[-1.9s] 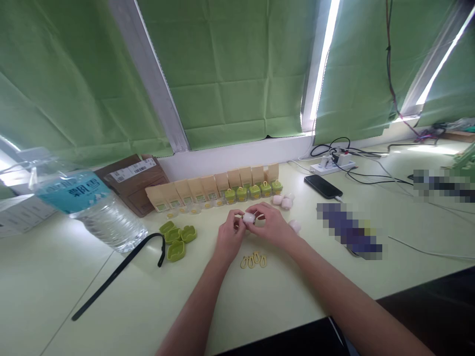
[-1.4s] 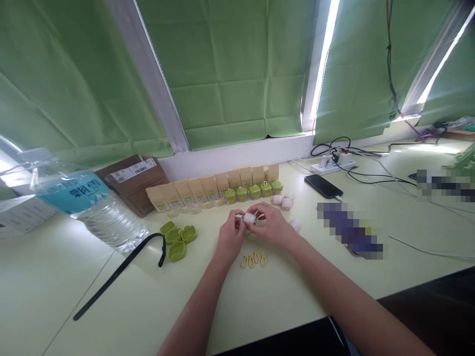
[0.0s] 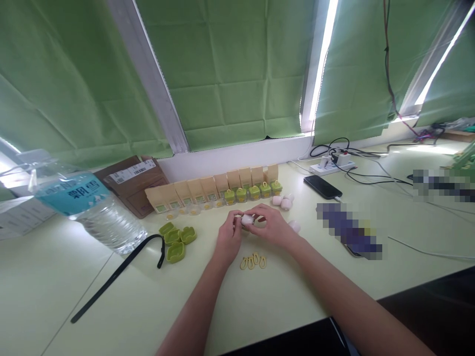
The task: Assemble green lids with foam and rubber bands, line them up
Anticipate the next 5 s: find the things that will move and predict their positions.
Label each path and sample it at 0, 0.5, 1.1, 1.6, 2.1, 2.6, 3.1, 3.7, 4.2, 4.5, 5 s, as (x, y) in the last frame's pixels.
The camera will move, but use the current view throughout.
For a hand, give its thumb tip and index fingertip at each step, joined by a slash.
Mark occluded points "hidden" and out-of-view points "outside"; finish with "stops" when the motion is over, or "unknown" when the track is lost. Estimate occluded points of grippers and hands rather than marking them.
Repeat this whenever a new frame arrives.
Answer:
green lid with yellow loop: hidden (244, 218) (242, 220) (243, 222) (243, 222) (243, 219) (238, 219) (246, 219) (249, 218) (255, 218) (256, 215)
small clear plastic container: (220, 202) (220, 202) (220, 202) (220, 202) (220, 202) (220, 202) (220, 202) (220, 202) (220, 202) (220, 202) (227, 217)
left hand: (240, 218)/(244, 216) (245, 220)/(244, 209) (247, 225)/(244, 208) (246, 227)/(245, 209) (246, 226)/(245, 210) (247, 225)/(244, 210) (245, 222)/(240, 208) (248, 231)/(249, 211) (229, 212)/(224, 200) (223, 202)/(219, 198) (232, 219)/(231, 218)
right hand: (247, 226)/(243, 216) (250, 216)/(246, 208) (248, 221)/(246, 208) (246, 229)/(244, 214) (246, 229)/(243, 216) (247, 223)/(244, 215) (251, 216)/(245, 210) (246, 224)/(244, 216) stops

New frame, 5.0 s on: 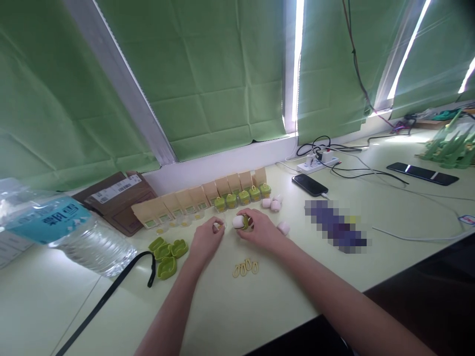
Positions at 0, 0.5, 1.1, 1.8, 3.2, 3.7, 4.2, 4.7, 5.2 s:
green lid with yellow loop: (246, 222) (245, 217) (244, 216) (245, 214) (237, 218) (236, 218) stops
small clear plastic container: (217, 226) (228, 228) (231, 227) (230, 228) (231, 229) (231, 229) (228, 229) (231, 228) (231, 228)
left hand: (223, 227)/(223, 227) (234, 228)/(236, 224) (239, 231)/(234, 214) (240, 230)/(234, 218) (234, 225)/(234, 216) (234, 225)/(233, 216) (227, 220)/(226, 215) (236, 226)/(233, 213) (239, 229)/(232, 214)
right hand: (240, 232)/(237, 217) (238, 228)/(238, 211) (240, 225)/(241, 210) (241, 223)/(241, 204) (241, 218)/(239, 209) (241, 218)/(239, 209) (236, 237)/(233, 214) (235, 230)/(234, 214) (237, 229)/(233, 213)

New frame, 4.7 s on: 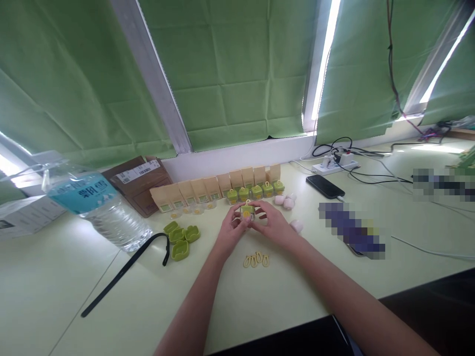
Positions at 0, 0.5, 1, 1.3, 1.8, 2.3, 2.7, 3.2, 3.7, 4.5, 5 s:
green lid with yellow loop: (247, 211) (247, 211) (247, 213) (247, 212) (247, 211) (228, 212) (224, 207) (222, 197) stops
small clear plastic container: (247, 218) (247, 218) (248, 220) (247, 219) (247, 218) (226, 218) (224, 212) (223, 203) stops
green lid: (191, 233) (191, 233) (191, 233) (191, 233) (191, 233) (191, 233) (191, 233) (191, 233) (191, 233) (192, 233) (228, 226)
left hand: (250, 217)/(246, 205) (252, 220)/(245, 205) (252, 221)/(245, 208) (250, 220)/(245, 207) (251, 219)/(245, 208) (230, 218)/(229, 211) (228, 219)/(231, 209) (224, 209)/(222, 198) (226, 205)/(225, 194) (206, 217)/(204, 216) (231, 230)/(238, 219)
right hand: (249, 221)/(248, 205) (250, 221)/(247, 204) (250, 222)/(247, 207) (250, 222)/(247, 207) (253, 221)/(246, 207) (251, 231)/(245, 221) (252, 232)/(245, 227) (252, 231)/(246, 228) (253, 232)/(246, 228) (253, 233)/(248, 232) (246, 256)/(246, 252)

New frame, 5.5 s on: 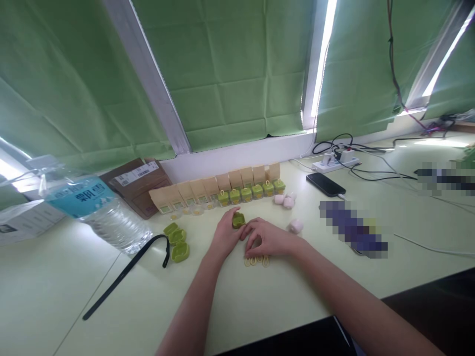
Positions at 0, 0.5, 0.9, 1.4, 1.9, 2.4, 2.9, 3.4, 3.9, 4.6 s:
yellow rubber band: (246, 260) (246, 240) (247, 219) (245, 218) (246, 219) (247, 219) (248, 221) hidden hidden hidden
left hand: (243, 225)/(240, 208) (244, 225)/(240, 208) (246, 224)/(248, 207) (248, 226)/(250, 213) (248, 225)/(246, 209) (251, 226)/(250, 213) (251, 228)/(252, 213) (250, 230)/(253, 212) (251, 230)/(254, 214) (254, 228)/(255, 214)
right hand: (246, 259)/(245, 257) (246, 235)/(246, 237) (250, 215)/(247, 214) (249, 218)/(248, 218) (249, 220)/(247, 218) (252, 220)/(249, 219) (251, 220)/(249, 219) (252, 220)/(251, 219) (253, 222)/(250, 221) (250, 222)/(247, 222)

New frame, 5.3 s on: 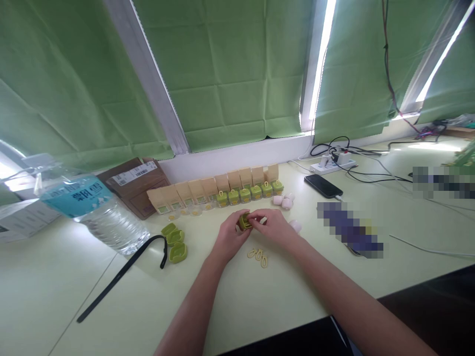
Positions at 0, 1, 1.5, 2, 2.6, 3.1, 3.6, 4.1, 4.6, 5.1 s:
right hand: (252, 220)/(246, 220) (253, 217)/(249, 218) (251, 221)/(248, 221) (250, 221)/(246, 219) (252, 223)/(248, 222) (252, 223)/(249, 223) (252, 224)/(248, 226) (251, 222)/(247, 226) (251, 219)/(250, 205) (251, 220)/(250, 213)

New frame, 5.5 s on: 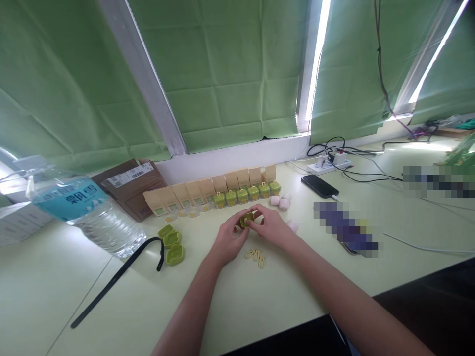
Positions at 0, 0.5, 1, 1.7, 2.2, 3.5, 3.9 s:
left hand: (246, 229)/(252, 211) (245, 224)/(249, 214) (244, 226)/(248, 217) (245, 229)/(247, 219) (245, 230)/(247, 222) stops
right hand: (248, 221)/(248, 214) (248, 223)/(247, 216) (248, 224)/(247, 219) (250, 228)/(248, 222) (251, 229)/(249, 225) stops

